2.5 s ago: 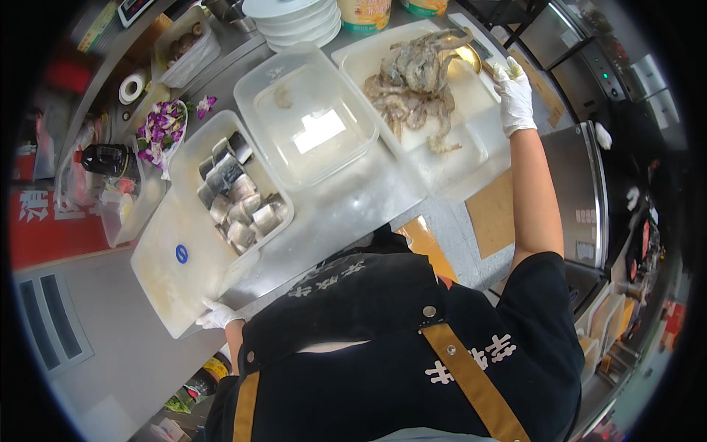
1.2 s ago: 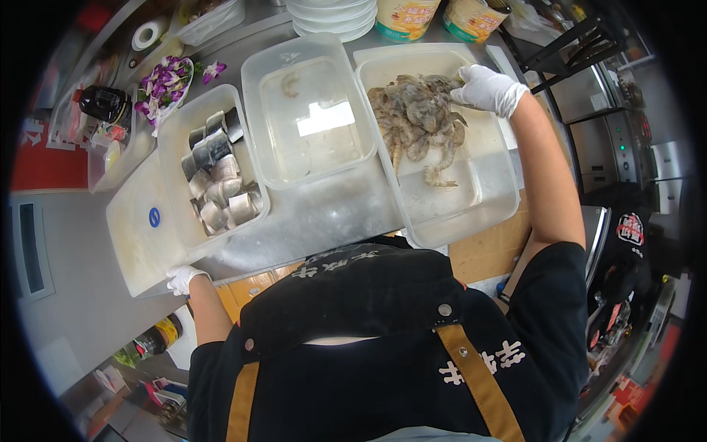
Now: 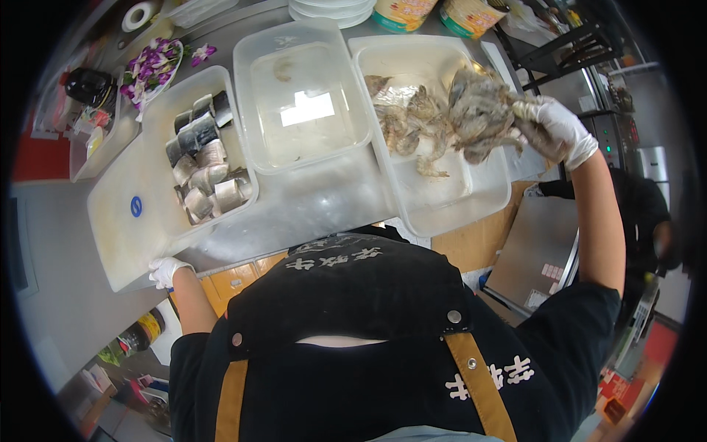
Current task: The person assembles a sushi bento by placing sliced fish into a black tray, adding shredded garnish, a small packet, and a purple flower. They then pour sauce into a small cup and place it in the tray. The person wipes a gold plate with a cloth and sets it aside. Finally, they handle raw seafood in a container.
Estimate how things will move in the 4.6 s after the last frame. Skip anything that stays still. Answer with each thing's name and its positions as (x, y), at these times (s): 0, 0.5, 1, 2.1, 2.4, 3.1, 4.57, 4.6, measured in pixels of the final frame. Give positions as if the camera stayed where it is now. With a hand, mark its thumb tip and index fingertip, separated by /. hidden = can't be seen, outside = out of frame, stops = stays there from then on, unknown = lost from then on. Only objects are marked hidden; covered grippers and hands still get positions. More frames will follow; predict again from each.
large clump of raw shrimp: (482, 110) (461, 169) (450, 149) (435, 145) stops
handful of raw shrimp: hidden (395, 120) (395, 120) (380, 95) (379, 92) (334, 70) (266, 132) (266, 132)
right hand: (511, 106)/(501, 108) (482, 172)/(476, 180) (472, 155)/(463, 160) (375, 112)/(379, 93) (378, 113)/(388, 98) (341, 38)/(338, 34) (393, 90)/(395, 71) (394, 87)/(394, 68)

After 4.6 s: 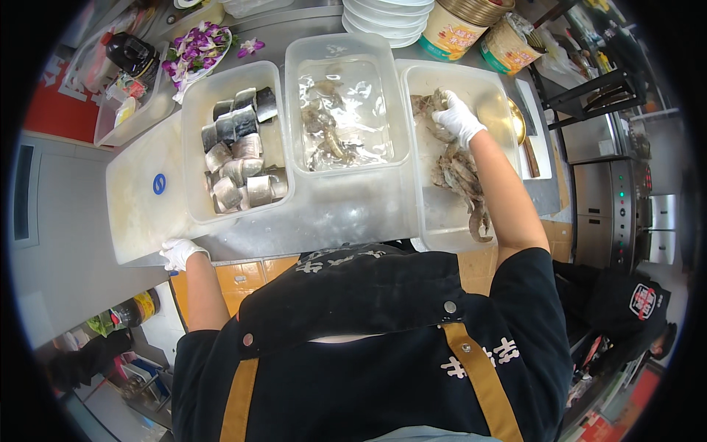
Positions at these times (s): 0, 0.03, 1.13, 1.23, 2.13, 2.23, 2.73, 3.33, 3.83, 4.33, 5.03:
large clump of raw shrimp: (461, 175) (461, 175) (461, 175) (461, 175) (461, 175) (461, 175) (461, 175) (461, 175) (475, 173) (465, 170) (453, 132)
handful of raw shrimp: (440, 107) (441, 104) (322, 88) stops
handful of raw shrimp: (423, 108) (423, 108) (428, 117) (428, 116) (420, 53) (372, 71) (354, 92) stops
right hand: (431, 115)/(434, 97) (432, 112)/(434, 94) (426, 124)/(439, 106) (423, 121)/(434, 107) (437, 50)/(441, 27) (425, 62)/(440, 51) (411, 110)/(421, 107) (494, 137)/(499, 123) (477, 211)/(496, 187) (496, 202)/(496, 166) (486, 158)/(490, 149)

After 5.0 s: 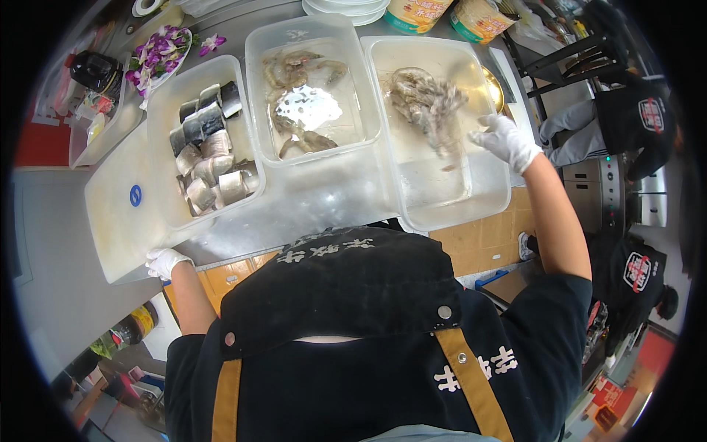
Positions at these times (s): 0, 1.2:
large clump of raw shrimp: (426, 105) (429, 131)
right hand: (464, 128)/(468, 119) (436, 111)/(438, 103)

